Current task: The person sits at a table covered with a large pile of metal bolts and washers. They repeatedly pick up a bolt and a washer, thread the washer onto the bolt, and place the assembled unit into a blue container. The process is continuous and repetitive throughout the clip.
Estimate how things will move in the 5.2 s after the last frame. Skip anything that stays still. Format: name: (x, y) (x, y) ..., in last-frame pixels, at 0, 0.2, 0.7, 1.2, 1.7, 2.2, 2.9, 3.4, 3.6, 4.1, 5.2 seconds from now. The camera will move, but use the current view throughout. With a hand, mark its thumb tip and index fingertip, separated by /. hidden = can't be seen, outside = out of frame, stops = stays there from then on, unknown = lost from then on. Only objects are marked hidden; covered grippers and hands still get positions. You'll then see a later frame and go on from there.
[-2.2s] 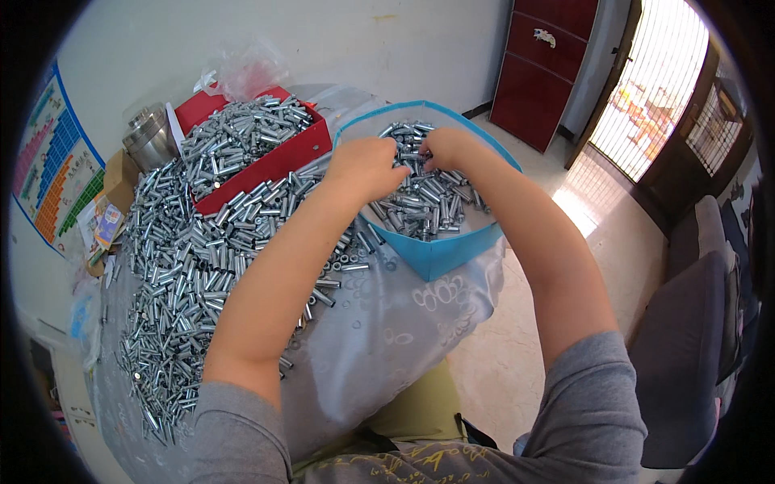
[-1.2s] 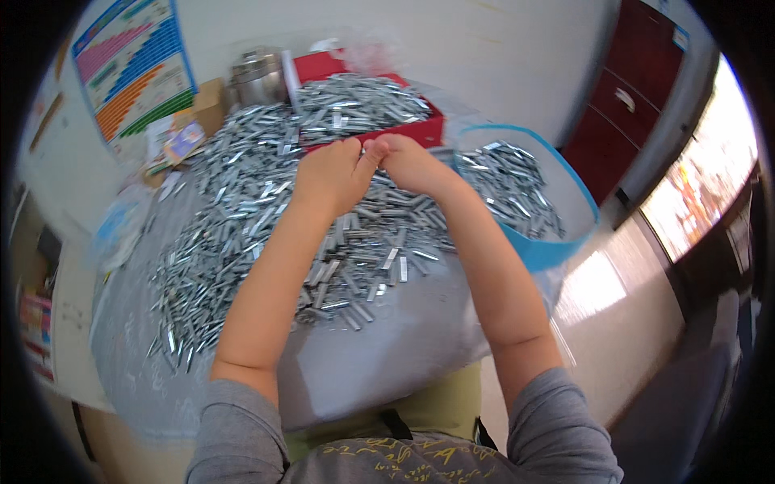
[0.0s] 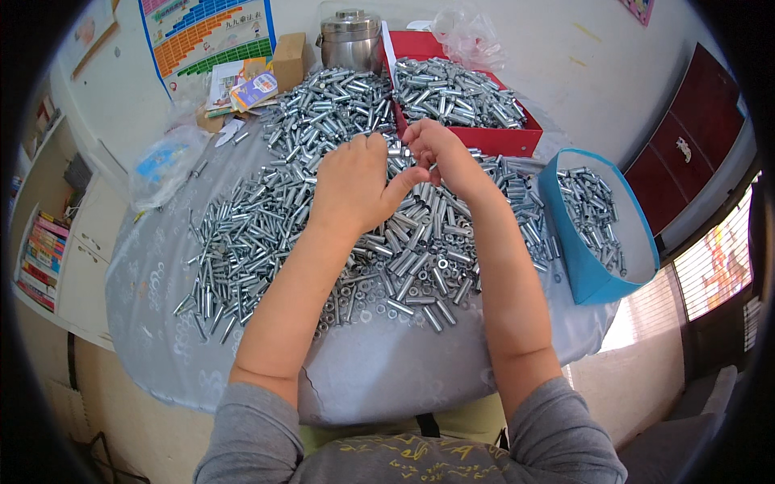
silver sleeve anchor bolt: (397, 150) (396, 156) (392, 150) (391, 152) (388, 155) (390, 152) (390, 150) (392, 158) (392, 160) (390, 164) (384, 166)
left hand: (427, 176)/(374, 160) (426, 174)/(375, 160) (423, 172)/(369, 161) (420, 171)/(367, 160) (416, 173)/(363, 161) (419, 175)/(366, 162) (419, 176)/(365, 163) (425, 183)/(370, 166) (427, 186)/(371, 166) (421, 186)/(369, 170) (422, 192)/(367, 171)
right hand: (405, 142)/(402, 145) (400, 142)/(394, 148) (403, 143)/(393, 139) (405, 144)/(393, 134) (399, 141)/(386, 146) (406, 145)/(394, 141) (406, 139)/(408, 148) (398, 144)/(406, 175) (395, 151)/(407, 179) (398, 158)/(396, 180) (384, 158)/(385, 177)

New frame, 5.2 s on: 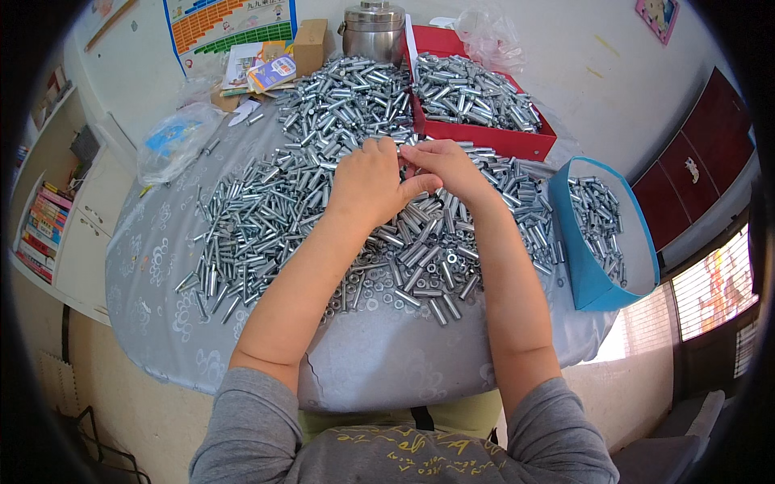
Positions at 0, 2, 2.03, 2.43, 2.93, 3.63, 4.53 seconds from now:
silver sleeve anchor bolt: hidden hidden hidden hidden (608, 158) (419, 119) (428, 138)
left hand: (438, 186)/(384, 161) (587, 203)/(577, 184) (580, 204)/(571, 190) (559, 195)/(558, 190) (593, 176)/(582, 159) (408, 150)/(405, 132) (408, 155)/(406, 139)
right hand: (402, 149)/(401, 168) (588, 210)/(601, 182) (588, 214)/(600, 186) (593, 220)/(597, 196) (610, 158)/(609, 167) (423, 102)/(422, 128) (434, 121)/(425, 116)

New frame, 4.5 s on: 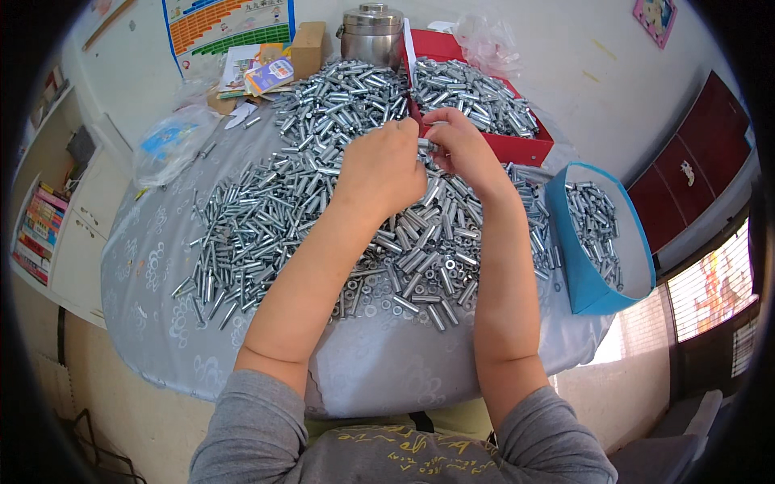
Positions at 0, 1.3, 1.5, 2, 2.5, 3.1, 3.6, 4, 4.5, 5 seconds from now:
silver sleeve anchor bolt: (426, 144) (422, 144) (423, 144) (422, 144) (420, 144) (415, 142) (419, 148) (434, 143) (499, 170) (602, 211)
left hand: (406, 161)/(404, 144) (410, 165)/(403, 144) (410, 164)/(401, 143) (410, 165)/(399, 145) (407, 166)/(396, 147) (405, 161)/(394, 145) (410, 166)/(399, 147) (387, 161)/(369, 133) (384, 164)/(368, 139) (525, 191)/(526, 172)
right hand: (432, 127)/(423, 122) (427, 127)/(411, 130) (425, 128)/(410, 129) (428, 129)/(408, 131) (428, 129)/(415, 129) (416, 128)/(415, 157) (415, 124)/(410, 147) (437, 139)/(443, 161) (500, 175)/(510, 184) (599, 224)/(600, 211)

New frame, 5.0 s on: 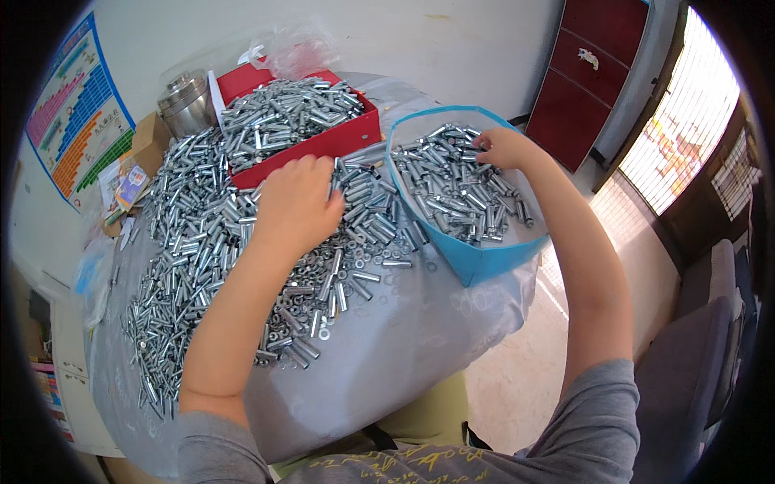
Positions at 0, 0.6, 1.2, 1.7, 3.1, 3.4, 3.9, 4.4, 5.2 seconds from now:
silver sleeve anchor bolt: hidden (462, 143) (337, 155) (164, 201) (194, 214) (194, 211) (194, 216) (197, 216) (195, 225)
left hand: (334, 190)/(328, 169) (456, 155)/(449, 144) (356, 84)/(369, 97) (133, 210)/(182, 194) (169, 226)/(173, 203) (165, 228)/(169, 203) (170, 228)/(170, 205) (165, 223)/(175, 203) (181, 223)/(186, 206)
right hand: (479, 162)/(477, 147) (469, 155)/(466, 144) (358, 93)/(362, 101) (159, 202)/(166, 205) (200, 214)/(199, 195) (199, 213)/(196, 192) (193, 209)/(192, 200) (189, 203)/(199, 195) (199, 220)/(229, 239)

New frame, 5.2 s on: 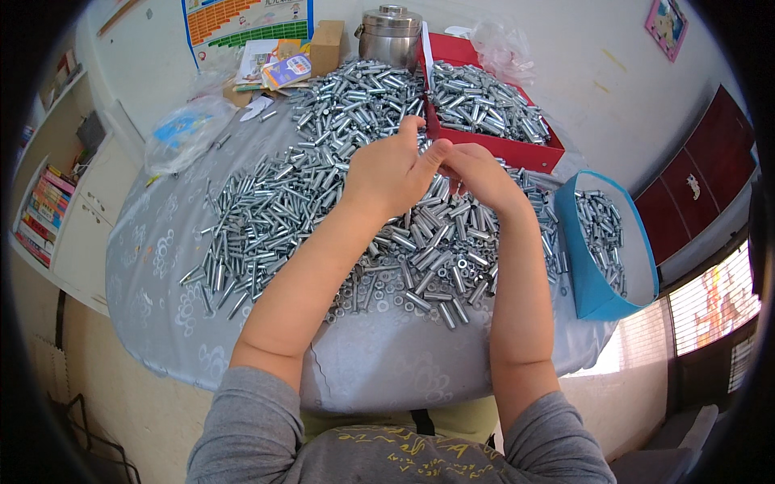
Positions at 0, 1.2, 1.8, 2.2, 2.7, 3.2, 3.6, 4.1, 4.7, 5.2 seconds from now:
silver sleeve anchor bolt: (427, 148) (455, 183) (624, 236) hidden hidden hidden hidden hidden hidden hidden
silver sleeve anchor bolt: hidden hidden hidden hidden hidden (607, 180) (585, 144) (433, 114) (438, 141) (439, 150)
left hand: (446, 139)/(418, 124) (415, 152)/(386, 150) (511, 175)/(483, 156) (619, 193)/(594, 188) (610, 187)/(582, 182) (622, 171)/(601, 157) (593, 125)/(559, 121) (432, 103)/(422, 97) (440, 115)/(425, 110) (438, 117)/(428, 108)
right hand: (434, 146)/(443, 179) (452, 193)/(464, 187) (622, 239)/(624, 233) (613, 212)/(610, 196) (593, 196)/(591, 191) (607, 188)/(610, 186) (577, 143)/(568, 138) (433, 120)/(438, 165) (439, 143)/(436, 160) (450, 141)/(435, 146)

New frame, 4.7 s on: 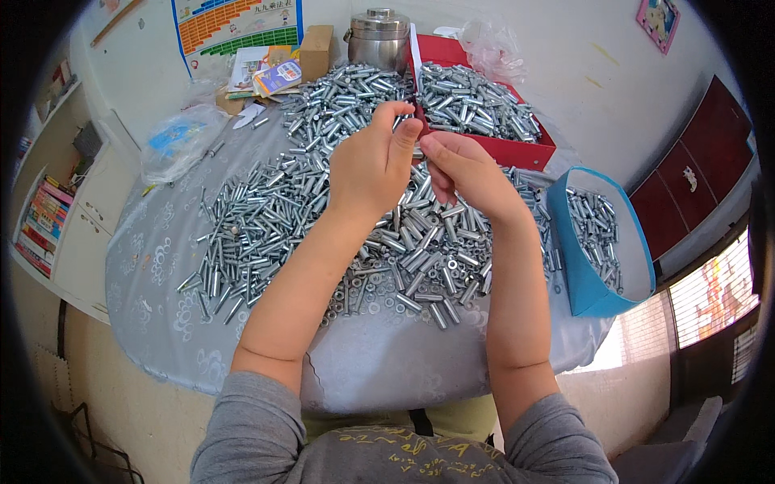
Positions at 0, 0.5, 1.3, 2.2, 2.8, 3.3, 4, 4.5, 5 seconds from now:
silver sleeve anchor bolt: (420, 144) (422, 153) (423, 152) (422, 151) (416, 158) (441, 184) (617, 221) hidden hidden
silver sleeve anchor bolt: hidden hidden hidden hidden hidden hidden hidden (598, 201) (614, 170)
left hand: (419, 118)/(407, 113) (417, 121)/(410, 111) (414, 125)/(407, 116) (413, 124)/(403, 117) (414, 128)/(403, 122) (394, 145)/(368, 153) (576, 181)/(553, 177) (611, 182)/(588, 192) (613, 154)/(594, 162)
right hand: (421, 145)/(420, 162) (433, 143)/(419, 149) (428, 150)/(417, 140) (426, 155)/(412, 142) (403, 165)/(398, 174) (437, 192)/(448, 192) (613, 225)/(616, 222) (595, 222)/(594, 206) (605, 178)/(607, 180)

